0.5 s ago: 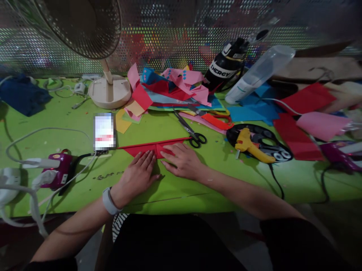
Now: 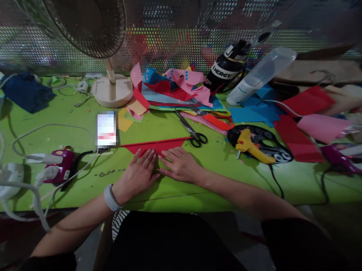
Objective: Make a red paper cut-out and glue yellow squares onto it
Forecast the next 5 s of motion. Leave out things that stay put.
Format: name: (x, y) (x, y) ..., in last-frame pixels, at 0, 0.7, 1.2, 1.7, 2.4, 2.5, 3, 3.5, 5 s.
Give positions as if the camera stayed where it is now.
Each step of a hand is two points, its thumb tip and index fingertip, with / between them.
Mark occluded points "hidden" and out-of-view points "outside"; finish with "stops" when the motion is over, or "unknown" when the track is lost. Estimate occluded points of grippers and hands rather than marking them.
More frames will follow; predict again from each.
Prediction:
folded red paper: (156, 148) (156, 149) (157, 150) (157, 151) (157, 151) (156, 151) (155, 153) (158, 152) (165, 152)
left hand: (161, 173)/(158, 156) (161, 181)/(157, 154) (156, 179)/(153, 155) (156, 181)/(156, 159) (154, 177)/(156, 160) (154, 177)/(156, 160) (145, 178)/(147, 162) (145, 173)/(147, 156) (165, 146)/(164, 143)
right hand: (159, 171)/(159, 157) (164, 161)/(162, 156) (165, 155)/(166, 157) (163, 158)/(166, 160) (158, 160)/(166, 159) (159, 160)/(166, 159) (162, 161)/(165, 160) (167, 145)/(168, 142) (166, 146)/(170, 147)

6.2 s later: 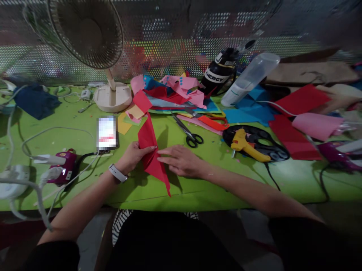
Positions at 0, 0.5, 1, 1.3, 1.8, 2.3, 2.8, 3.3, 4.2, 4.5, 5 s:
folded red paper: (153, 156) (151, 147) (149, 148) (156, 155) (160, 153) (159, 154) (154, 156) (154, 156) (161, 154) stops
left hand: (158, 148)/(156, 149) (155, 139)/(152, 138) (149, 142)/(149, 143) (160, 174)/(165, 173) (150, 163)/(157, 153) (152, 165)/(158, 152) (148, 171)/(148, 153) (148, 168)/(149, 154) (156, 160)/(158, 157) stops
right hand: (170, 161)/(157, 157) (161, 163)/(156, 154) (161, 158)/(154, 154) (174, 156)/(166, 156) (173, 162)/(166, 157) (161, 170)/(158, 147) (158, 178)/(155, 148) (158, 177)/(156, 148) (174, 157)/(164, 157) (171, 157)/(166, 156) (168, 150)/(168, 152)

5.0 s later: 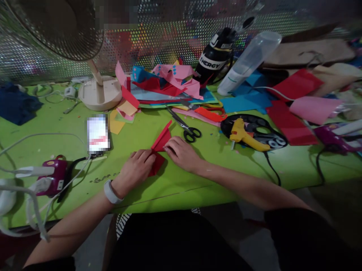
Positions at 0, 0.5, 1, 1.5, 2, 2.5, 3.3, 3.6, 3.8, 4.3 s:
left hand: (152, 163)/(155, 157) (152, 163)/(155, 158) (147, 157)/(153, 151) (153, 161)/(154, 155) (155, 161)/(159, 151) (159, 163)/(157, 150) stops

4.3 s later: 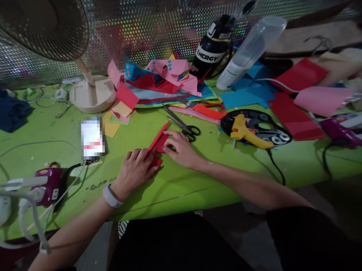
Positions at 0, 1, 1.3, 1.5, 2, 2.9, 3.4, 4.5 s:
right hand: (164, 148)/(166, 151) (163, 149)/(162, 143) (163, 150)/(162, 149) (164, 150)/(159, 148) (162, 149)/(164, 148) (162, 148)/(165, 151) (159, 148)/(167, 153) (163, 181)/(157, 149)

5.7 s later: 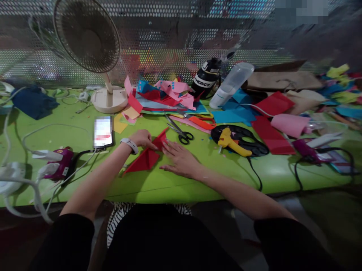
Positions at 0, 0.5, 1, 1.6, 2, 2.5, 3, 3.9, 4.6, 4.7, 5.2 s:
folded red paper: (150, 154) (150, 154) (151, 153) (151, 150) (154, 153) (154, 154) (152, 153) (149, 151) (157, 152) stops
left hand: (158, 150)/(148, 146) (153, 149)/(147, 146) (152, 144)/(151, 142) (145, 163)/(147, 159) (142, 161)/(149, 156) (141, 158)/(149, 153) (143, 156)/(148, 149) (145, 155)/(147, 152) (147, 153)/(149, 151) (147, 152)/(149, 151) (146, 149)/(146, 151)
right hand: (160, 168)/(161, 148) (160, 168)/(161, 148) (161, 167)/(161, 148) (162, 159)/(161, 154) (158, 153)/(156, 154) (154, 151)/(153, 149) (151, 160)/(153, 152) (149, 157)/(152, 157) (162, 149)/(155, 147) (160, 151)/(155, 149) (154, 153)/(156, 150)

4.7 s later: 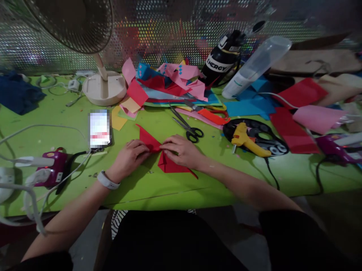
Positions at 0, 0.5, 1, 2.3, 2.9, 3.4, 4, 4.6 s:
right hand: (165, 151)/(158, 149) (158, 153)/(160, 150) (156, 151)/(159, 151) (158, 153)/(159, 152) (161, 147)/(159, 147) (161, 148)/(159, 148) (159, 152)/(159, 149) (157, 152)/(159, 150)

